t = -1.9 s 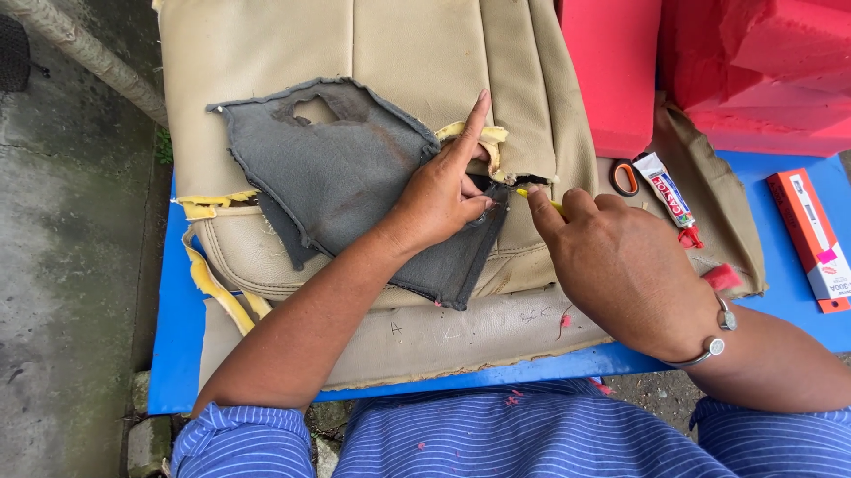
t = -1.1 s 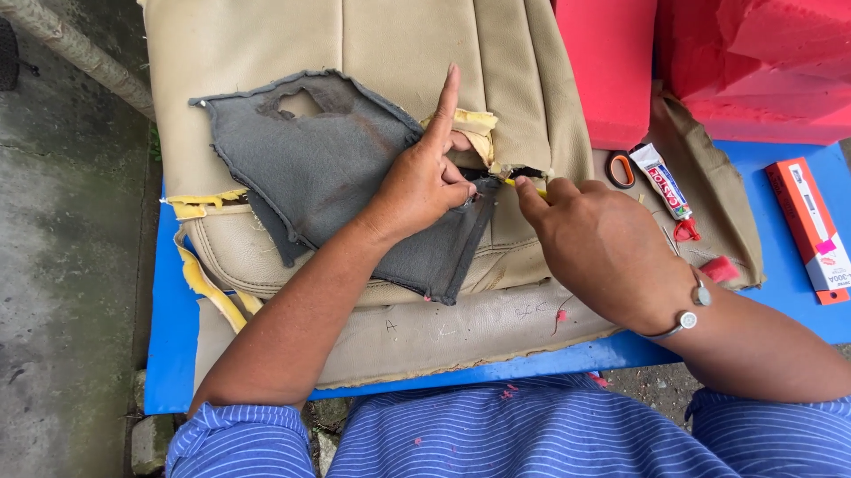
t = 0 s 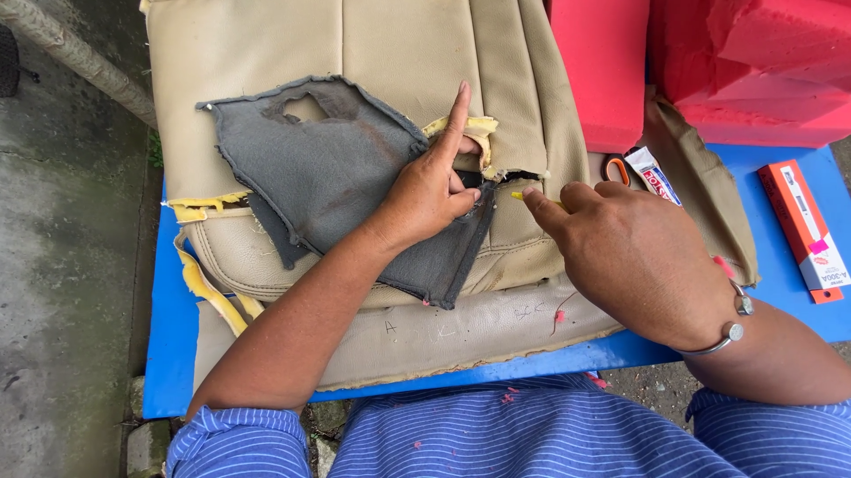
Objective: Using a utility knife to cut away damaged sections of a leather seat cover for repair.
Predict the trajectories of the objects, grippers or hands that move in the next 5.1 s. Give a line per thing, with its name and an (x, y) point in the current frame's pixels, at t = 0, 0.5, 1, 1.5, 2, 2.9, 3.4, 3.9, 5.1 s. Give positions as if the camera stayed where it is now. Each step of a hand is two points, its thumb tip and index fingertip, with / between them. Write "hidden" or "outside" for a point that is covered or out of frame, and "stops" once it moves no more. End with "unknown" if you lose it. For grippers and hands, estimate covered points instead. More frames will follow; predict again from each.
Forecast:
yellow utility knife: (520, 195) (517, 192) (512, 194) (529, 194) (517, 136) outside (463, 125) (499, 83) (446, 114)
gray fabric panel with small hole: (339, 177) (340, 178) (339, 178) (331, 173) (307, 185) outside stops
dark gray torn fabric panel: hidden hidden hidden hidden hidden (372, 195) (372, 195) (414, 173) (380, 169)
beige leather seat cover: (383, 86) (383, 86) (383, 86) (383, 86) (383, 86) (383, 86) (356, 102) (366, 89) (360, 92)
left hand: (473, 197)/(461, 88) (474, 197)/(462, 88) (472, 195)/(459, 88) (464, 194)/(470, 85) (450, 105)/(399, 16) (400, 112)/(398, 65) (384, 170)/(392, 135) (411, 165)/(405, 163) (365, 149)/(358, 78)
right hand: (583, 229)/(529, 188) (571, 229)/(525, 182) (551, 232)/(521, 193) (587, 223)/(543, 191) (525, 204)/(510, 144) (529, 16)/outside (460, 158)/(453, 128) (487, 123)/(481, 89) (436, 119)/(442, 93)

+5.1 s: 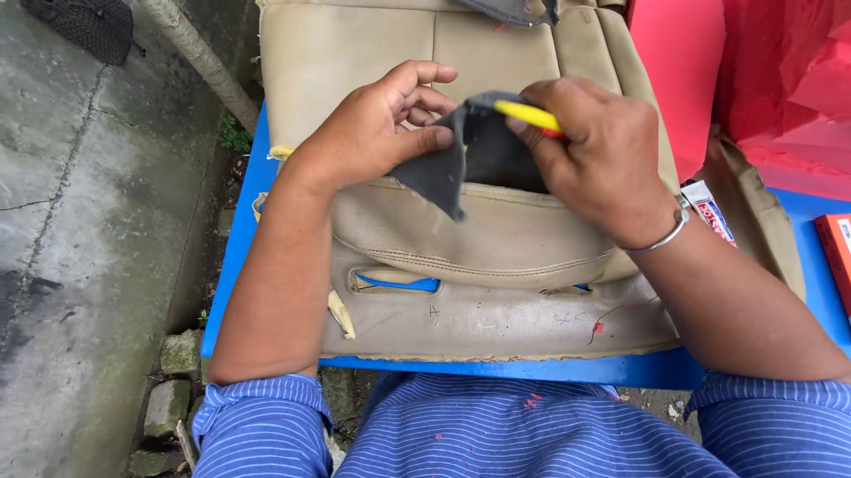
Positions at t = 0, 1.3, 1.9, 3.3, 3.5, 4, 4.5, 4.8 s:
yellow utility knife: (528, 116) (692, 36) (582, 322) (462, 292) (464, 284) (490, 191) (448, 148) (455, 160)
dark gray torn fabric panel: (472, 149) (552, 121) (520, 247) (462, 309) (457, 307) (467, 267) (467, 227) (462, 229)
beige leather seat cover: (459, 86) (465, 89) (483, 111) (471, 120) (467, 126) (458, 115) (469, 80) (476, 77)
left hand: (452, 137)/(454, 77) (403, 141)/(402, 136) (439, 149)/(422, 116) (416, 215)/(420, 194) (412, 214)/(419, 177) (405, 213)/(401, 166) (413, 170)/(413, 122) (415, 183)/(416, 129)
right hand: (519, 119)/(527, 97) (635, 45)/(644, 54) (563, 309)/(551, 295) (456, 284)/(452, 274) (457, 282)/(449, 262) (521, 211)/(490, 188) (472, 161)/(454, 156) (473, 178)/(459, 169)

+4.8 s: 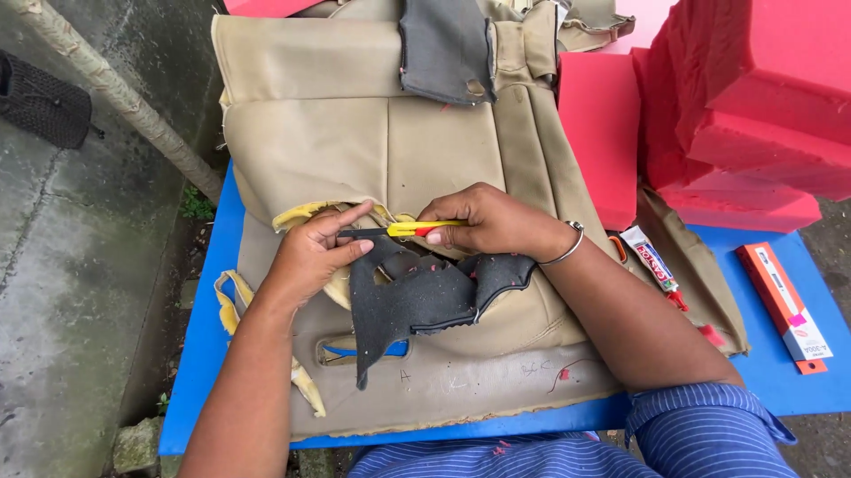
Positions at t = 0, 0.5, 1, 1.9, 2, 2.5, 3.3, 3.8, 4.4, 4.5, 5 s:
yellow utility knife: (410, 228) (402, 239) (397, 229) (386, 234) (387, 232) (395, 228) (411, 215) (425, 197) (375, 237) (365, 241) (387, 241)
dark gray torn fabric panel: (423, 292) (420, 289) (416, 288) (418, 290) (415, 289) (417, 289) (416, 290) (420, 291) (408, 291) (402, 294) (399, 288)
beige leather seat cover: (415, 166) (416, 164) (419, 165) (412, 179) (410, 178) (409, 177) (411, 178) (408, 174) (404, 179) stops
left hand: (376, 250)/(372, 201) (370, 254)/(359, 209) (366, 255)/(353, 211) (361, 264)/(332, 207) (358, 265)/(329, 206) (355, 268)/(308, 191) (346, 275)/(304, 195) (346, 278)/(304, 199) (351, 276)/(307, 195) (350, 277)/(305, 195) (340, 284)/(298, 195)
right hand: (428, 243)/(414, 236) (414, 247)/(403, 236) (409, 238)/(394, 219) (403, 237)/(400, 226) (404, 234)/(401, 223) (410, 224)/(409, 219) (440, 217)/(421, 204) (438, 201)/(428, 204) (421, 235)/(371, 222) (402, 239)/(362, 225) (416, 251)/(388, 229)

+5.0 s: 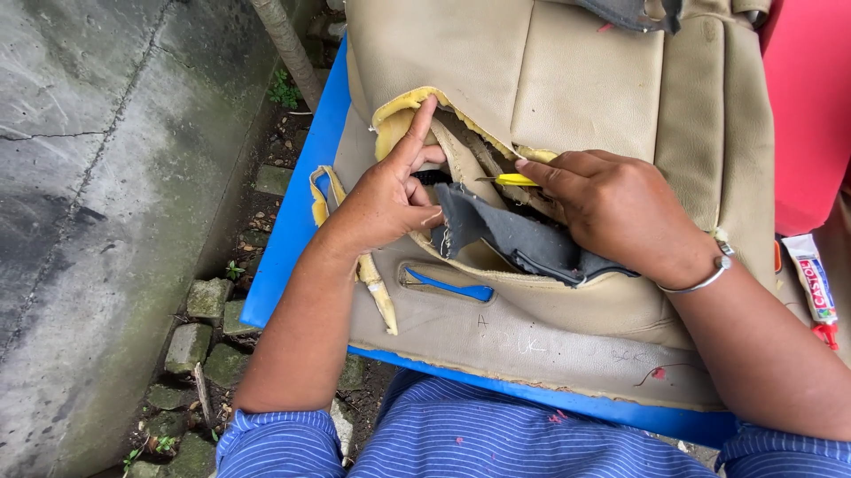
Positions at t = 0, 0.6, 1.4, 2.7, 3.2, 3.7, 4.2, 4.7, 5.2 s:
yellow utility knife: (513, 179) (484, 305) (483, 192) (521, 205) (510, 214) (540, 168) (524, 176) (534, 166) (556, 144)
dark gray torn fabric panel: (512, 235) (478, 310) (501, 284) (514, 283) (518, 291) (513, 241) (511, 235) (526, 215) (518, 226)
beige leather seat cover: (556, 109) (555, 118) (555, 121) (555, 121) (561, 123) (571, 101) (565, 98) (570, 103) (562, 102)
left hand: (446, 213)/(430, 100) (464, 192)/(435, 103) (457, 216)/(440, 107) (452, 210)/(429, 114) (457, 205)/(433, 178) (488, 157)/(492, 104) (479, 163)/(471, 127) (474, 136)/(474, 117) (464, 180)/(467, 128)
right hand: (544, 199)/(520, 165) (536, 301)/(484, 301) (532, 209)/(486, 179) (568, 222)/(526, 193) (561, 233)/(520, 202) (585, 184)/(554, 163) (565, 188)/(534, 173) (571, 174)/(547, 163) (608, 157)/(579, 147)

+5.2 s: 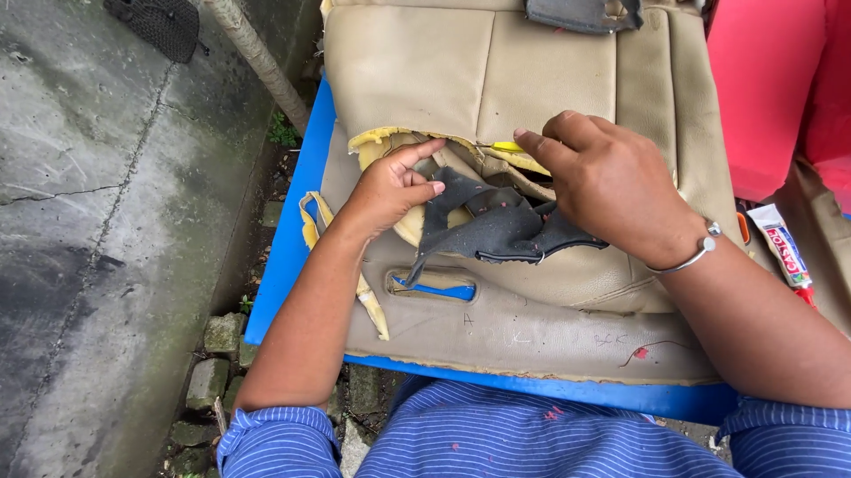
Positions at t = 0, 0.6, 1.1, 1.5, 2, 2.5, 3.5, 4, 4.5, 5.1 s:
yellow utility knife: (505, 146) (470, 164) (483, 168) (478, 166) (476, 172) (495, 186) (473, 182) (482, 187) (478, 182) (489, 201)
dark gray torn fabric panel: (489, 226) (483, 229) (479, 230) (480, 229) (478, 235) (483, 231) (477, 235) (472, 241) stops
left hand: (439, 190)/(437, 143) (438, 194)/(439, 138) (436, 197)/(440, 137) (434, 201)/(439, 137) (430, 201)/(434, 145) (434, 156)/(443, 145) (442, 194)/(443, 137) (437, 196)/(435, 135) (438, 202)/(435, 133) (433, 201)/(422, 129)
right hand: (552, 152)/(527, 146) (502, 176)/(486, 169) (517, 180)/(499, 174) (515, 170)/(494, 170) (512, 175)/(490, 175) (550, 201)/(513, 182) (518, 204)/(485, 173) (522, 196)/(500, 192) (513, 193)/(493, 183) (529, 210)/(512, 207)

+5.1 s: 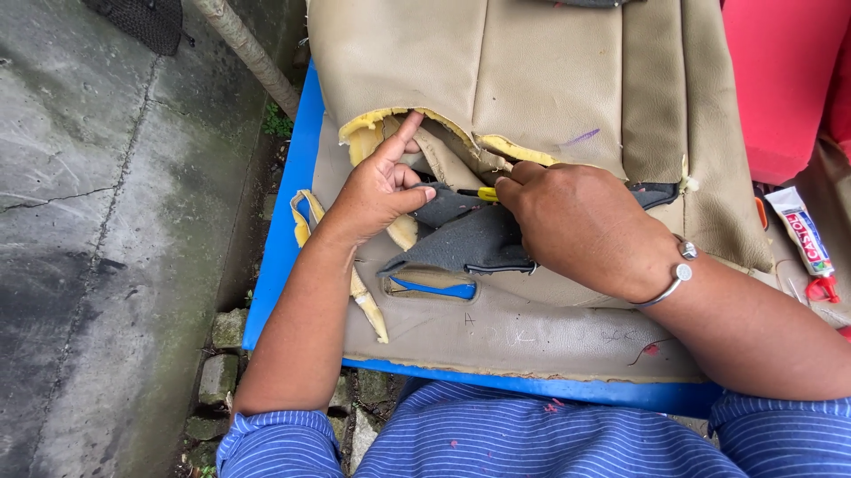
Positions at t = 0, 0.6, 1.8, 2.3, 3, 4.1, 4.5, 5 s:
yellow utility knife: (487, 194) (478, 219) (466, 201) (477, 179) (487, 178) (489, 181) (520, 180) (494, 183)
left hand: (428, 193)/(413, 115) (419, 159)/(439, 164) (430, 170)/(456, 156) (435, 166)/(450, 151) (452, 204)/(458, 145) (452, 208)/(456, 143) stops
right hand: (529, 202)/(511, 199) (530, 224)/(506, 227) (466, 205)/(462, 197) (473, 188)/(470, 178) (503, 196)/(466, 163) (548, 197)/(510, 178) (592, 193)/(559, 181) (550, 198)/(517, 175)

